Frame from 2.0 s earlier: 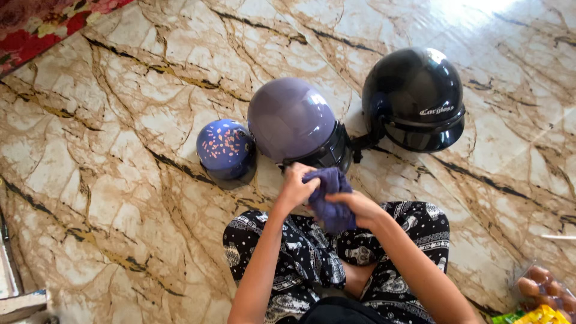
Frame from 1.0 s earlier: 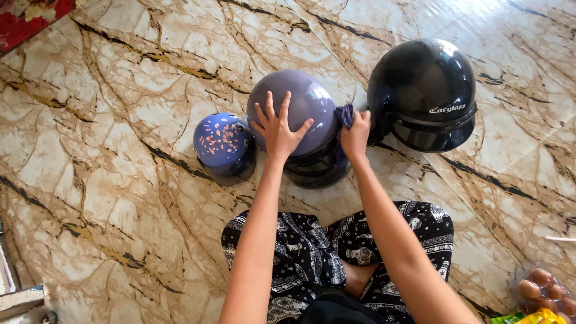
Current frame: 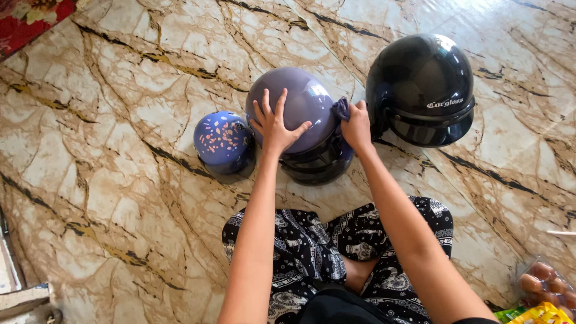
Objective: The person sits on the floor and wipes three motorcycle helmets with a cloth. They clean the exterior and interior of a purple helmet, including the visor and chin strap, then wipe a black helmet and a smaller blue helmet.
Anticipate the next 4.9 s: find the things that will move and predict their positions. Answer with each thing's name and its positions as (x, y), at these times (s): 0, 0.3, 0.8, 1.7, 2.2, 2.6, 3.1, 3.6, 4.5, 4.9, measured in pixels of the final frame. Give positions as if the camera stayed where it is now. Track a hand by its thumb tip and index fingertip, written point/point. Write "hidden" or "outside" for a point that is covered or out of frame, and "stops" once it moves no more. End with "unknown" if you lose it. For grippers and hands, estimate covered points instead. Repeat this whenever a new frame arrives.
purple cloth: (341, 111) (326, 154) (344, 120) (333, 160) (309, 168) (319, 166) (292, 168) (302, 156) (352, 164) (347, 170)
right hand: (345, 117)/(344, 110) (329, 166)/(333, 151) (347, 125)/(346, 117) (337, 171)/(329, 157) (314, 179)/(303, 165) (324, 176)/(313, 160) (297, 181)/(285, 166) (294, 170)/(285, 158) (351, 167)/(355, 155) (349, 162)/(356, 155)

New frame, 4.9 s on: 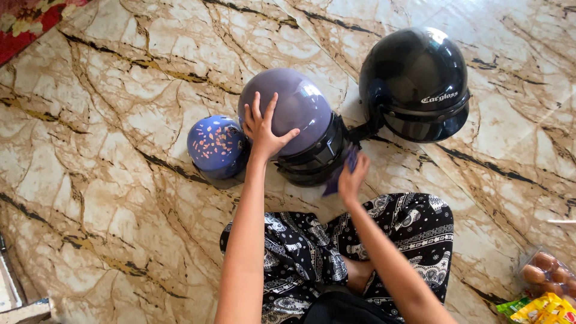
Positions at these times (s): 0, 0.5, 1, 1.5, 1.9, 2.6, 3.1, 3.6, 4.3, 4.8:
purple cloth: (345, 168) (354, 139) (358, 130) (302, 156) (336, 106) (304, 157) (334, 117) (339, 155) (339, 107) (313, 155)
purple helmet with dark visor: (291, 123) (292, 127) (292, 130) (287, 136) (288, 132) (280, 131) (280, 132) (281, 131) (281, 129) (284, 127)
left hand: (299, 134)/(276, 94) (272, 164)/(273, 160) (255, 155)/(271, 156) (243, 163)/(256, 156) (249, 159)/(258, 152) (235, 163)/(248, 157) (238, 162)/(253, 167) (239, 161)/(255, 168) (249, 157)/(266, 168) (255, 161)/(272, 169)
right hand: (347, 160)/(354, 152) (351, 124)/(342, 129) (358, 123)/(359, 118) (292, 170)/(286, 153) (334, 95)/(332, 91) (289, 174)/(279, 162) (333, 105)/(328, 100) (333, 156)/(339, 144) (343, 106)/(340, 94) (294, 173)/(289, 161)

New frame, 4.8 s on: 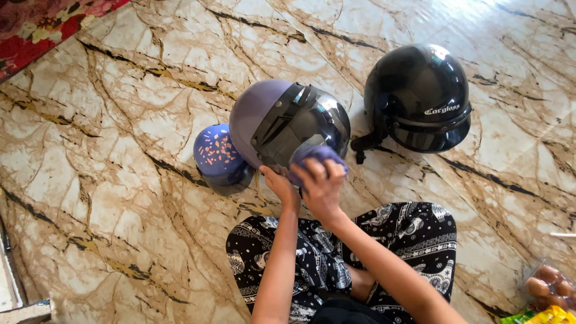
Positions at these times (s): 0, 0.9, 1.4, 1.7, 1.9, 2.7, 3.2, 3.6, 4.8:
purple cloth: (318, 160) (329, 119) (325, 108) (317, 95) (310, 121) (336, 93) (313, 164) (300, 119) (356, 125)
purple helmet with dark visor: (289, 133) (299, 126) (296, 122) (292, 122) (295, 122) (294, 124) stops
left hand: (260, 166)/(276, 174) (273, 154)/(290, 162) (279, 153)/(295, 158) (281, 155)/(295, 155) (284, 156)/(295, 145) (284, 159)/(294, 153) (277, 155)/(297, 151) (281, 153)/(298, 140) (261, 150)/(278, 156)
right hand: (298, 177)/(294, 165) (322, 143)/(316, 131) (327, 126)/(318, 112) (315, 108)/(312, 93) (294, 140)/(287, 127) (333, 98)/(327, 86) (301, 178)/(289, 170) (288, 142)/(278, 128) (356, 122)/(357, 110)

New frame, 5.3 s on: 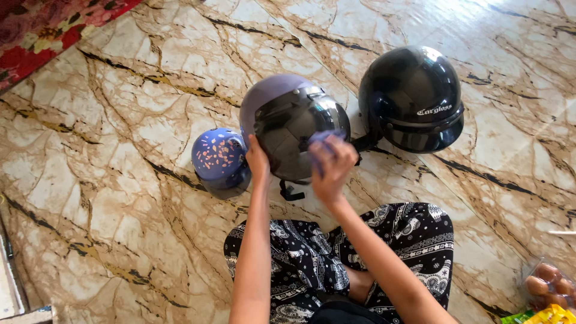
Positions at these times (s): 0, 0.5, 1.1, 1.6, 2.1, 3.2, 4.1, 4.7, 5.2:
purple cloth: (324, 145) (356, 142) (356, 110) (317, 144) (354, 103) (346, 92) (358, 93) (299, 137) (302, 147)
purple helmet with dark visor: (294, 129) (299, 126) (304, 119) (304, 119) (301, 121) (305, 124) (314, 125) (313, 118) (318, 116)
left hand: (250, 135)/(264, 139) (245, 133)/(254, 127) (250, 133)/(256, 128) (252, 135)/(261, 130) (250, 138)/(257, 134) (254, 142)/(263, 139) (266, 139)/(272, 133) (277, 143)/(273, 138) (251, 149)/(272, 129)
right hand: (316, 153)/(318, 145) (347, 105)/(342, 108) (352, 86)/(354, 82) (297, 155)/(299, 142) (354, 94)/(350, 91) (341, 82)/(340, 80) (354, 77)/(360, 77) (267, 155)/(271, 140) (291, 171)/(283, 155)

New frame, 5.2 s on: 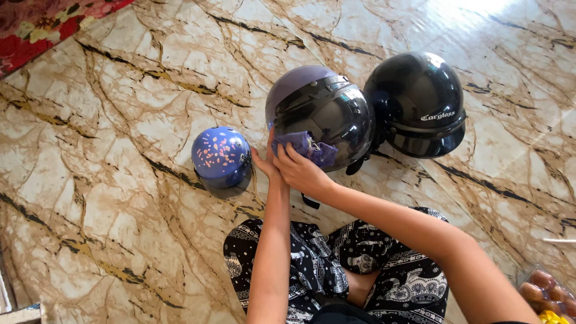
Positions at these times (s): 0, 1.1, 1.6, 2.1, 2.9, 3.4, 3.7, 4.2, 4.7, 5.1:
purple cloth: (306, 148) (329, 140) (343, 188) (362, 198) (349, 155) (321, 172) (367, 142) (302, 156) (374, 139) (320, 155)
purple helmet with dark visor: (320, 119) (310, 119) (314, 123) (327, 132) (327, 117) (335, 119) (334, 118) (331, 115) (331, 117) (336, 118)
left hand: (252, 149)/(274, 130) (261, 135)/(268, 133) (269, 136)/(270, 133) (307, 120)/(309, 105) (321, 155)/(286, 93) (332, 158)/(308, 97) (323, 158)/(299, 98) (318, 147)/(293, 90) (319, 152)/(296, 93) (325, 146)/(303, 89)
right hand: (294, 172)/(286, 156) (306, 159)/(302, 148) (359, 151)/(333, 151) (379, 155)/(354, 148) (372, 112)/(344, 106) (326, 135)/(319, 125) (379, 103)/(375, 90) (305, 145)/(306, 135) (384, 119)/(378, 107) (326, 138)/(320, 136)

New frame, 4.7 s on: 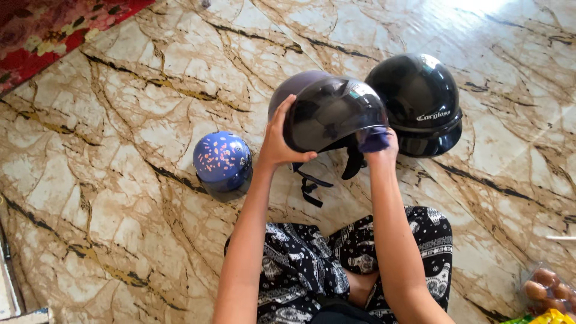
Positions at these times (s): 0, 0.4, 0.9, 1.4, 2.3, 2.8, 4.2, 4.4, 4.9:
purple cloth: (373, 138) (320, 156) (327, 149) (348, 125) (374, 134) (306, 155) (295, 162) (361, 142) (344, 138)
left hand: (316, 152)/(292, 95) (323, 146)/(299, 90) (319, 152)/(295, 94) (320, 159)/(293, 100) (308, 159)/(282, 102) (306, 144)/(283, 90) (315, 135)/(293, 83) stops
right hand: (383, 118)/(376, 106) (325, 139)/(319, 137) (335, 124)/(322, 117) (354, 111)/(344, 102) (375, 117)/(372, 104) (312, 139)/(301, 139) (307, 139)/(299, 134) (355, 124)/(351, 120) (379, 115)/(349, 111)

